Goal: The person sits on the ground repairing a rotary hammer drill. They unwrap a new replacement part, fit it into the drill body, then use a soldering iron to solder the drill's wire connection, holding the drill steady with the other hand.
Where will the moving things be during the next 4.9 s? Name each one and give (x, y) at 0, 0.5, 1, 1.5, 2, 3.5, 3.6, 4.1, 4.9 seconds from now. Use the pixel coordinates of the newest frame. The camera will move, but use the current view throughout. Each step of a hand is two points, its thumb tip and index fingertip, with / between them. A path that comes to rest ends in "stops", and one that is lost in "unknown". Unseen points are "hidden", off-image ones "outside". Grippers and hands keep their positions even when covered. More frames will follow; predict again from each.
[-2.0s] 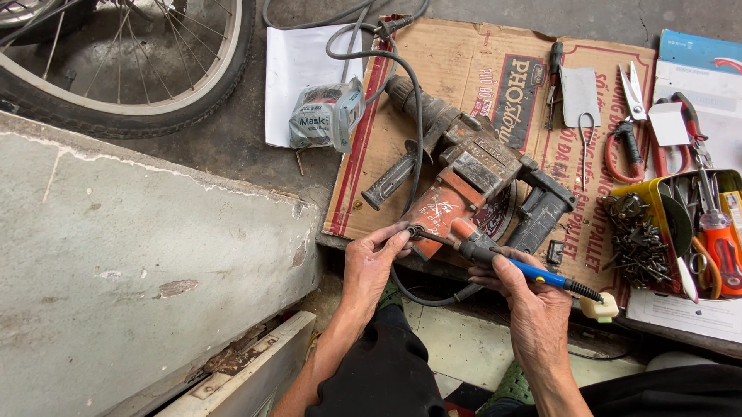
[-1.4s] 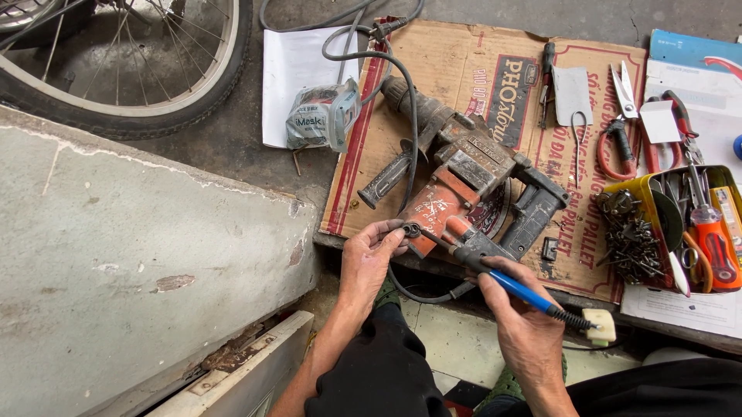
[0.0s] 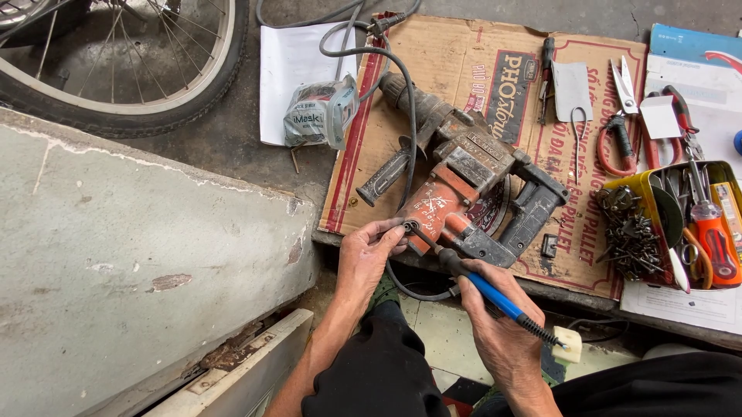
blue soldering iron with cream plug: (487, 291) (494, 281) (504, 276) (499, 271) (497, 271) (500, 277) (496, 278) (493, 284) (490, 288)
right hand: (460, 288)/(466, 261) (466, 280)/(472, 256) (479, 275)/(484, 253) (477, 272)/(482, 251) (472, 268)/(478, 248) (474, 281)/(477, 255) (472, 282)/(475, 257) (469, 285)/(471, 260) (466, 290)/(468, 262)

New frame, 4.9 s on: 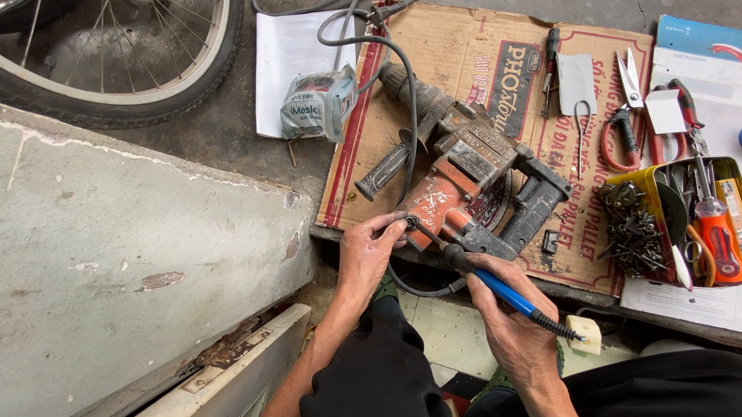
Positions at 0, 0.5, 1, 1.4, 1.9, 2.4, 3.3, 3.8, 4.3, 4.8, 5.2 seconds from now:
blue soldering iron with cream plug: (494, 284) (497, 280) (493, 284) (486, 285) (498, 272) (496, 270) (498, 253) (486, 283) (489, 274) stops
right hand: (470, 285)/(472, 258) (472, 281)/(474, 257) (468, 286)/(471, 259) (460, 285)/(463, 257) (473, 275)/(477, 250) (472, 272)/(478, 247) (475, 257)/(478, 237) (463, 282)/(465, 254) (464, 277)/(473, 250) (468, 273)/(476, 249) (470, 273)/(476, 247)

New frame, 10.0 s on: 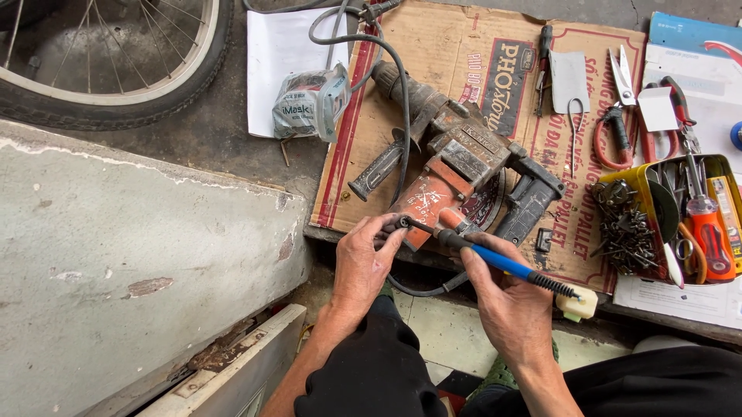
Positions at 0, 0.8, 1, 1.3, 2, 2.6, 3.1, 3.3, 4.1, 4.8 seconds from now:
right hand: (464, 261)/(468, 237) (459, 269)/(466, 244) (461, 265)/(466, 241) (476, 259)/(482, 237) (470, 264)/(477, 240) (467, 246)/(473, 233) (472, 264)/(480, 242) (470, 269)/(478, 244) (459, 267)/(468, 243) (459, 259)/(468, 236)

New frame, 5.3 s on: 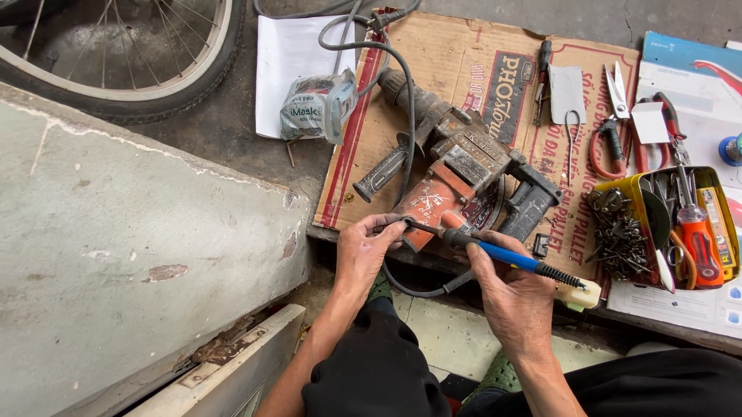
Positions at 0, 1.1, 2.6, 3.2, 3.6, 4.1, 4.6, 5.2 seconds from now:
blue soldering iron with cream plug: (495, 253) (496, 258) (503, 250) (502, 250) (501, 247) (497, 250) (475, 280) (497, 269)
right hand: (470, 254)/(479, 234) (470, 259)/(478, 238) (479, 253)/(479, 235) (477, 252)/(478, 234) (476, 249)/(479, 231) (472, 253)/(479, 231) (453, 273)/(460, 251) (471, 268)/(481, 245)

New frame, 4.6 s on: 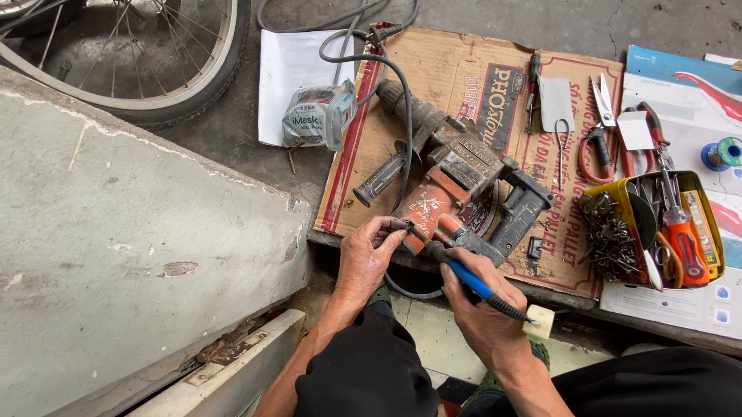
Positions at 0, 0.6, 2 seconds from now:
blue soldering iron with cream plug: (468, 279) (489, 268) (483, 274)
right hand: (447, 273)/(453, 251) (464, 268)/(473, 245) (456, 271)/(467, 249)

